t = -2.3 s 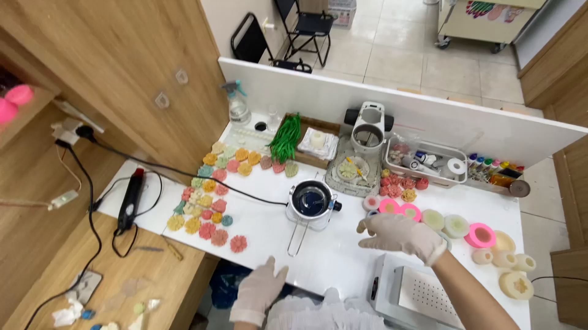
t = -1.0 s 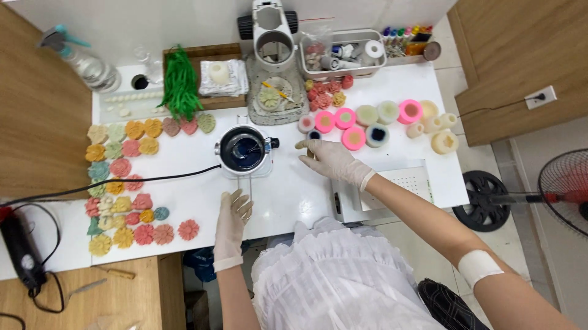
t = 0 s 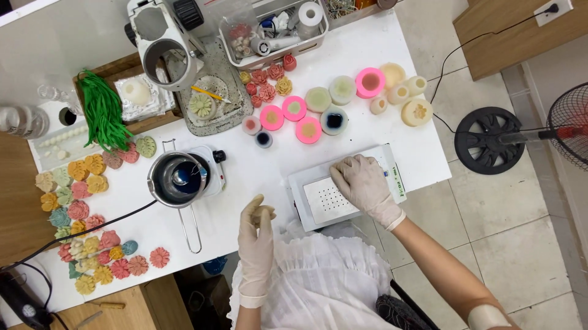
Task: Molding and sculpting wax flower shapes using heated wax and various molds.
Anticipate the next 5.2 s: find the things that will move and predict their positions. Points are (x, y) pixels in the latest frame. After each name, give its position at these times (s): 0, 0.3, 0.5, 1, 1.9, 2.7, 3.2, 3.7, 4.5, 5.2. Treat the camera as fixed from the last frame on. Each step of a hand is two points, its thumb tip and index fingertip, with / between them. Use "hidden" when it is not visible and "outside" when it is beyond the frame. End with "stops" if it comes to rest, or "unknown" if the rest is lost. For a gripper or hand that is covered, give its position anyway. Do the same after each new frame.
pink round silicone mold: (294, 108) (294, 108) (294, 108) (294, 108) (292, 125) (278, 189) (294, 165) (291, 177) (295, 171) (272, 171)
pale green wax flower: (294, 108) (294, 108) (294, 108) (294, 108) (294, 125) (281, 189) (295, 165) (291, 176) (295, 170) (273, 171)
left hand: (267, 214)/(262, 198) (281, 204)/(277, 191) (281, 203)/(277, 191) (267, 216)/(265, 205) (268, 193)/(245, 176) (279, 196)/(274, 181) (275, 162)/(283, 151) (264, 176)/(268, 169) (279, 167)/(281, 156) (238, 172)/(255, 152)
right hand: (334, 174)/(339, 171) (339, 177)/(341, 170) (338, 176)/(340, 169) (308, 134)/(309, 115) (286, 145)/(283, 108) (296, 188)/(291, 179) (295, 161)/(297, 163) (299, 165)/(288, 165) (298, 155)/(291, 151) (282, 167)/(280, 173)

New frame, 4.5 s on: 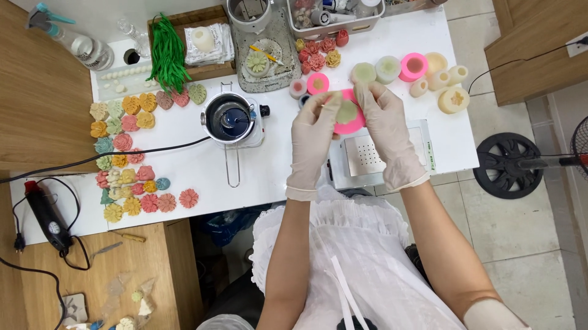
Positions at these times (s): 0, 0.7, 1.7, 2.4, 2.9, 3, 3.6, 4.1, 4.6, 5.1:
pink round silicone mold: (347, 112) (327, 106) (341, 106) (345, 107) (351, 111) (349, 114) (345, 108) (341, 112) (342, 110) (341, 120)
pale green wax flower: (346, 112) (328, 107) (340, 108) (346, 108) (352, 113) (350, 117) (341, 113) (343, 113) (345, 111) (342, 120)
left hand: (338, 99)/(337, 95) (301, 95)/(315, 84) (326, 97)/(329, 94) (325, 100)/(330, 96) (332, 106)/(335, 100) (327, 102)/(332, 96) (329, 104)/(333, 107) (321, 107)/(329, 101) stops
right hand: (361, 86)/(350, 88) (347, 92)/(339, 104) (349, 84)/(342, 84) (362, 78)/(345, 79) (358, 85)/(350, 89) (353, 89)/(350, 97) (346, 91)/(344, 99) (358, 87)/(342, 97) (362, 83)/(342, 98) (351, 99)/(347, 102)

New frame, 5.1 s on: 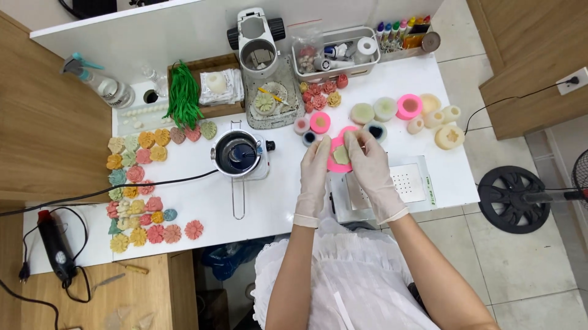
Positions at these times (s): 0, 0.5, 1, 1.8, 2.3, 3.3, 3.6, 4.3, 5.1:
pink round silicone mold: (340, 155) (333, 163) (333, 163) (339, 142) (340, 136) (386, 110) (385, 109) (366, 154) (358, 159)
pale green wax flower: (341, 155) (330, 164) (329, 164) (327, 158) (323, 164) (378, 182) (374, 176) (360, 177) (360, 177)
left hand: (324, 140)/(331, 138) (317, 144)/(329, 140) (313, 145)/(327, 141) (314, 137)/(330, 127) (317, 145)/(317, 117) (377, 185)/(387, 159) (383, 188)/(374, 152) (356, 149)/(359, 145) (344, 151)/(348, 156)
right hand: (348, 137)/(345, 139) (340, 143)/(337, 149) (347, 143)/(336, 146) (334, 147)/(345, 139) (351, 133)/(356, 132) (411, 98)/(405, 116) (412, 96)/(408, 115) (378, 134)/(377, 149) (357, 165)/(361, 153)

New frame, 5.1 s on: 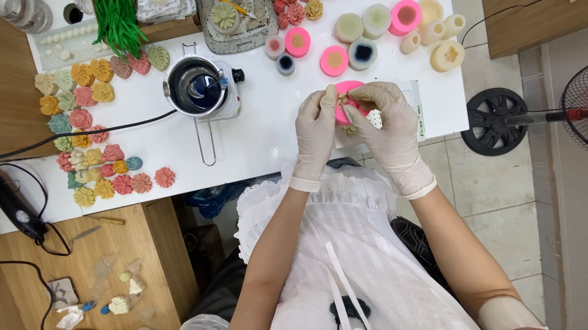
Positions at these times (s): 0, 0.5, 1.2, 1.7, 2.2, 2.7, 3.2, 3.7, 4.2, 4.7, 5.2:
pink round silicone mold: (349, 102) (341, 118) (323, 132) (325, 130) (325, 134) (335, 133) (339, 131) (223, 79) (201, 73) (193, 80) (189, 76)
left hand: (332, 91)/(336, 97) (325, 105)/(327, 117) (313, 118)/(319, 125) (317, 117)/(321, 121) (316, 118)/(325, 127) (329, 119)/(328, 130) (328, 118)/(331, 129) (214, 81)/(217, 76) (187, 79)/(201, 77) (182, 86)/(188, 80) (174, 79)/(185, 75)
right hand: (348, 110)/(355, 95) (341, 123)/(348, 109) (317, 139)/(317, 124) (321, 137)/(317, 125) (323, 143)/(313, 128) (334, 142)/(331, 129) (335, 140)/(332, 118) (237, 72)/(239, 46) (198, 67)/(202, 59) (279, 90)/(282, 81) (312, 110)/(311, 106)

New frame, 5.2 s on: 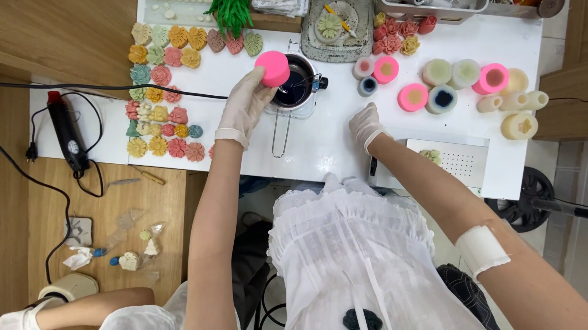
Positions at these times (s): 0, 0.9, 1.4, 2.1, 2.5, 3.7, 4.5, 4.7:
pink round silicone mold: (272, 69) (276, 72) (278, 69) (278, 66) (272, 66) (261, 60) (279, 61) (275, 66)
pale green wax flower: (430, 158) hidden hidden (419, 154) (421, 156) (290, 76) (292, 87) (292, 87)
left hand: (259, 68)/(266, 67) (293, 81)/(274, 61) (294, 75)/(276, 61) (297, 75)/(271, 59) (277, 58)/(271, 63) (250, 48)/(265, 61) (263, 45)/(285, 60) (251, 48)/(286, 60)
right hand: (365, 134)/(364, 130) (337, 109)/(340, 107) (328, 77)/(331, 74) (417, 173)/(419, 137) (415, 168)/(419, 141) (287, 89)/(286, 68) (410, 290)/(434, 268) (420, 314)/(437, 286)

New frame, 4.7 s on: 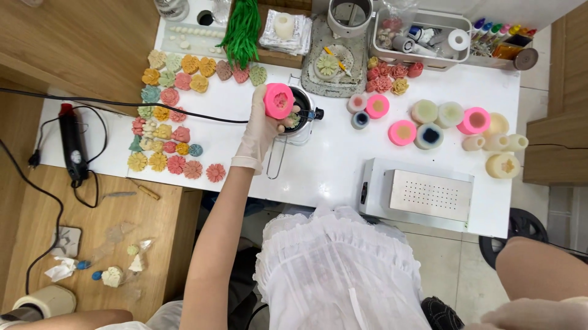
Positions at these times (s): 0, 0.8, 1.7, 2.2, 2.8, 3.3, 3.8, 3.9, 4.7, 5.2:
pink round silicone mold: (278, 101) (282, 101) (289, 105) (293, 101) (294, 100) (297, 100) (293, 96) (295, 94) (294, 84) (298, 85)
left hand: (258, 84)/(289, 96) (265, 89)/(296, 96) (285, 106)/(282, 106) (295, 103)/(278, 99) (292, 103)/(276, 97) (295, 104)/(281, 95) (288, 103)/(282, 91) (287, 100)/(283, 89) (285, 81)/(284, 70) (293, 86)/(292, 77)
right hand: outside/(422, 318) (286, 118)/(286, 97) (295, 103)/(299, 96) (295, 100)/(304, 91) (295, 101)/(303, 98) (298, 103)/(304, 88) (296, 102)/(300, 85) (295, 101)/(299, 84) (301, 90)/(297, 74) (306, 83)/(299, 72)

